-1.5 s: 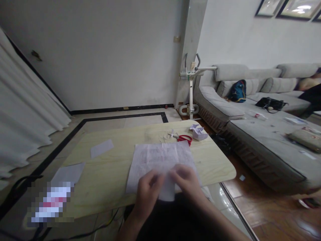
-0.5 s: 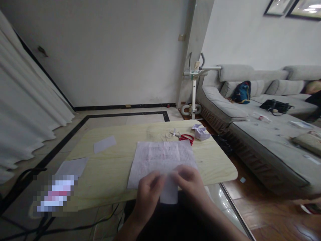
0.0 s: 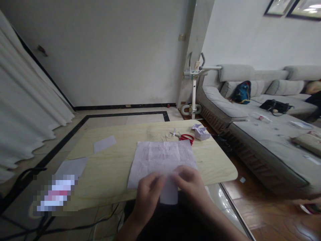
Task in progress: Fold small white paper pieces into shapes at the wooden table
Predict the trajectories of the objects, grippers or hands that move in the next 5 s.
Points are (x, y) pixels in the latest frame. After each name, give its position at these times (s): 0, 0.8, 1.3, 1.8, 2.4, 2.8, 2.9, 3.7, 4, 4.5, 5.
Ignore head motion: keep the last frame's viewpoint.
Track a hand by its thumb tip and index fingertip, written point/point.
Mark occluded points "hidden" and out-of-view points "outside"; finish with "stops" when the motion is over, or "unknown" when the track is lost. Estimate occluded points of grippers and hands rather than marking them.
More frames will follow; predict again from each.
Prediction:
small white folding paper: (169, 189) (167, 189) (166, 188) (167, 189) (167, 189) (166, 187) (166, 186) (164, 186) (169, 173) (171, 172) (171, 172)
left hand: (164, 175)/(163, 186) (163, 174)/(160, 186) (162, 172)/(159, 186) (163, 173)/(159, 187) (163, 173)/(159, 187) (161, 172)/(160, 185) (161, 172)/(160, 185) (160, 171)/(158, 184) (166, 174)/(165, 163) (166, 175)/(166, 165) (166, 175)/(167, 165)
right hand: (170, 174)/(174, 181) (169, 173)/(174, 182) (170, 171)/(174, 182) (171, 171)/(176, 181) (172, 171)/(177, 182) (170, 170)/(174, 180) (170, 170)/(175, 182) (168, 174)/(172, 186) (174, 167)/(177, 180) stops

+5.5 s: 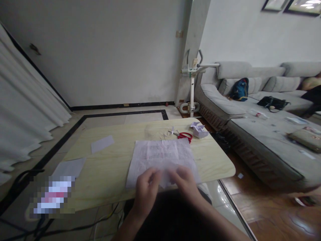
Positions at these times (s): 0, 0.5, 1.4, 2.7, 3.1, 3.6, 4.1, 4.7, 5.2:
small white folding paper: (167, 176) (166, 178) (162, 180) (162, 173) (166, 180) (162, 172) (168, 171) (166, 177) (165, 181)
left hand: (163, 171)/(162, 181) (162, 172)/(159, 183) (163, 169)/(164, 178) (158, 163)/(158, 173) (163, 170)/(165, 173) (155, 163)/(157, 166) (166, 170)/(164, 176) (163, 170)/(164, 174) (157, 167)/(158, 167)
right hand: (168, 169)/(170, 179) (169, 166)/(174, 182) (164, 171)/(172, 182) (166, 168)/(170, 176) (171, 172)/(173, 179) (166, 170)/(171, 178) (174, 160)/(174, 168) (168, 172)/(171, 177) (169, 172)/(174, 178)

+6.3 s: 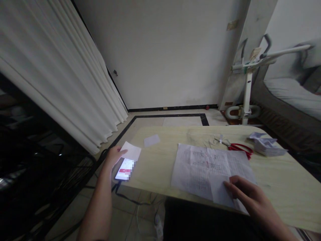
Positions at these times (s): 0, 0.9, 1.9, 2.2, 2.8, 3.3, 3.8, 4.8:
small white folding paper: (221, 190) (222, 190) (222, 189) (225, 190) (221, 188) (214, 188) (208, 184) (208, 178)
flat white paper sheets: (130, 151) (139, 147) (136, 151) (135, 152) (132, 154) stops
left hand: (129, 151)/(126, 151) (137, 147)/(136, 147) unknown
right hand: (225, 182)/(231, 195) (227, 182)/(230, 192) (228, 182)/(231, 192) (228, 181)/(232, 190) (225, 179)/(230, 189) (220, 175)/(226, 186) (216, 175)/(219, 186) (214, 173)/(214, 183)

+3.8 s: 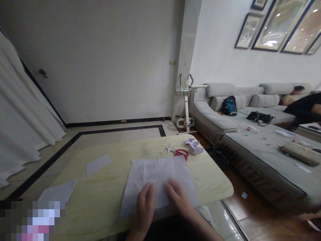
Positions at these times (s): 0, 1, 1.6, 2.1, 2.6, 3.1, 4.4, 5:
small white folding paper: (160, 195) (160, 188) (160, 188) (158, 189) (161, 188) (160, 186) (163, 200) (163, 203)
left hand: (153, 186)/(153, 187) (157, 180)/(155, 191) (155, 181)/(156, 187) (157, 183)/(155, 192) (157, 185)/(156, 192) (158, 184)/(156, 189) (160, 194)/(160, 194) (159, 194)/(161, 197)
right hand: (166, 183)/(169, 192) (165, 182)/(166, 192) (164, 184)/(164, 193) (163, 185)/(164, 192) (165, 181)/(167, 188) (166, 183)/(166, 182) (164, 194)/(169, 200) (164, 195)/(168, 200)

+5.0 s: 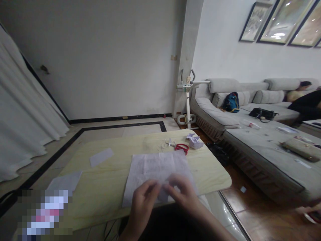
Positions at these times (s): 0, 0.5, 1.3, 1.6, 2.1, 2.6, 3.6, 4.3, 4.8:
small white folding paper: (163, 191) (164, 192) (164, 193) (164, 193) (163, 194) (163, 196) (164, 195) (165, 199) (165, 196)
left hand: (160, 184)/(162, 187) (162, 186)/(162, 196) (160, 186)/(160, 198) (161, 185)/(162, 189) (159, 185)/(160, 194) (159, 186)/(161, 193) (159, 186)/(162, 192) (158, 189)/(161, 196) (160, 188)/(163, 195)
right hand: (164, 185)/(168, 190) (165, 184)/(171, 192) (165, 186)/(169, 193) (165, 185)/(169, 192) (164, 187)/(167, 192) (164, 187)/(167, 193) (165, 187)/(166, 191) (167, 189)/(169, 197) (167, 186)/(170, 194)

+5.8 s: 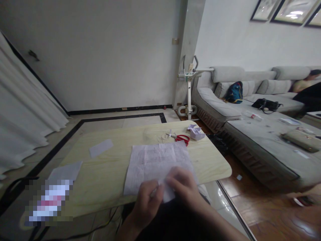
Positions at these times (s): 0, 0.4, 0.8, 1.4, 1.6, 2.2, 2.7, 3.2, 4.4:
small white folding paper: (167, 190) (168, 188) (166, 190) (169, 184) (170, 183) (171, 188) (164, 186) (162, 187) (163, 183)
left hand: (160, 188)/(159, 193) (161, 184)/(162, 192) (156, 184)/(157, 183) (164, 182)/(161, 201) (166, 183)/(163, 202) (167, 189)/(161, 203) (156, 183)/(154, 198) (153, 180)/(151, 193) (160, 176)/(160, 184)
right hand: (167, 179)/(170, 185) (167, 177)/(172, 184) (167, 178)/(172, 185) (168, 173)/(173, 180) (169, 171)/(175, 177) (168, 181)/(170, 185) (168, 180)/(172, 183) (167, 178)/(171, 182) (165, 182)/(171, 189)

